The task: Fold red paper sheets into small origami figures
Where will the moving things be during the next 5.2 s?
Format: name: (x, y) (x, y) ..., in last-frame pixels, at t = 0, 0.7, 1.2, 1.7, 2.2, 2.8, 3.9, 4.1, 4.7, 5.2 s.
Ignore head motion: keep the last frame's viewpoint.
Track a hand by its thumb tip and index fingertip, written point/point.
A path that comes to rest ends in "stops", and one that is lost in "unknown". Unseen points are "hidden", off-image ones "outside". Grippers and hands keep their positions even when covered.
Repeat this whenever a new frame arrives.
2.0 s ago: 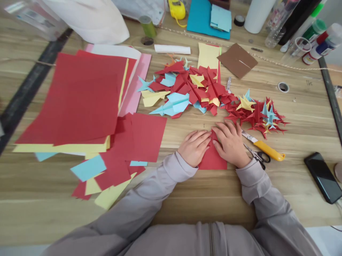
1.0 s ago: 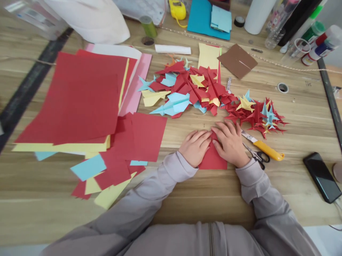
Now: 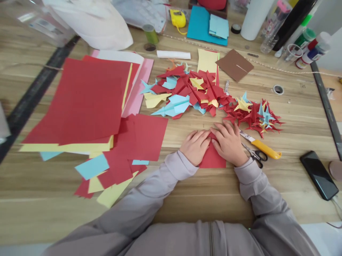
left hand: (209, 144)/(211, 139) (209, 144)/(213, 139) (204, 155)/(208, 151) (195, 173)/(200, 167) (210, 141)/(212, 137) (211, 141)/(211, 139) (194, 170)/(200, 164) (204, 156)/(207, 151) (212, 148)/(213, 142) (213, 160)/(214, 154)

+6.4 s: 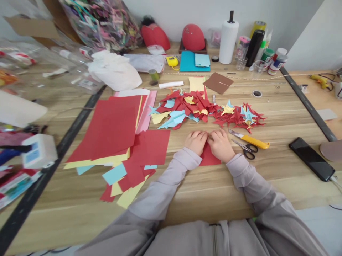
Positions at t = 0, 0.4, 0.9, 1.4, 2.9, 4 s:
folded red origami paper: (208, 153) (206, 153) (206, 152) (207, 151) (206, 151) (210, 145)
left hand: (204, 140)/(208, 134) (206, 139)/(209, 134) (205, 140)/(208, 134) (204, 141)/(206, 132) (204, 143)/(208, 141) (202, 146)/(205, 141)
right hand: (210, 143)/(206, 138) (208, 148)/(207, 145) (208, 154)/(207, 153) (208, 153)/(206, 151) (208, 153)/(204, 146) (217, 141)/(215, 141)

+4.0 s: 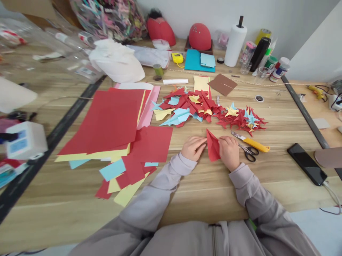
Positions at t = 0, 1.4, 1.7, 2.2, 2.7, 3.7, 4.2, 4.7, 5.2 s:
folded red origami paper: (213, 146) (211, 142) (208, 145) (207, 143) (207, 139) stops
left hand: (205, 145)/(209, 141) (201, 147)/(206, 147) (201, 148)/(204, 149) (202, 150)/(205, 150) (202, 145)/(201, 147) (201, 145)/(199, 146) (201, 146)/(205, 137) stops
right hand: (220, 142)/(217, 142) (220, 145)/(215, 148) (215, 147)/(211, 147) (214, 150)/(212, 148) (213, 145)/(214, 147) (212, 143)/(216, 146) (212, 144)/(216, 146) (213, 144)/(213, 139) (212, 144)/(213, 137)

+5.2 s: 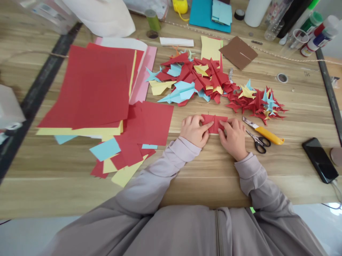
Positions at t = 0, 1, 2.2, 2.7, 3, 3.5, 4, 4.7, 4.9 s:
left hand: (207, 131)/(213, 123) (207, 131)/(211, 128) (211, 139)/(213, 130) (218, 145)/(216, 133) (218, 144)/(216, 133) (218, 142)/(216, 133) (214, 139)/(217, 130) stops
right hand: (220, 130)/(220, 122) (221, 129)/(217, 121) (221, 129)/(217, 122) (221, 129)/(217, 122) (217, 131)/(218, 122) (228, 134)/(222, 124) (215, 145)/(214, 134) (215, 143)/(212, 132) (215, 143)/(212, 131)

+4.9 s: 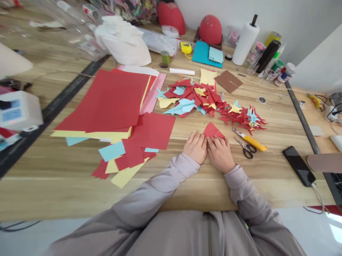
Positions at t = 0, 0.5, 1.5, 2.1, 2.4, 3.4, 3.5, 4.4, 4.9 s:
folded red origami paper: (212, 133) (213, 133) (213, 133) (211, 131) (212, 132) (211, 132) (211, 132) (205, 126) (213, 130)
left hand: (208, 147)/(209, 138) (208, 147)/(209, 137) (206, 138)/(207, 136) (210, 136)/(209, 136) (209, 138)/(209, 136) (208, 135)/(209, 135) (208, 137)/(209, 136) (202, 129)/(203, 130) (207, 128)/(206, 127)
right hand: (209, 149)/(207, 138) (208, 148)/(206, 139) (211, 144)/(208, 140) (213, 137)/(210, 137) (214, 138)/(210, 137) (216, 137)/(213, 136) (215, 137)/(212, 136) (225, 132)/(222, 131) (219, 133)/(219, 125)

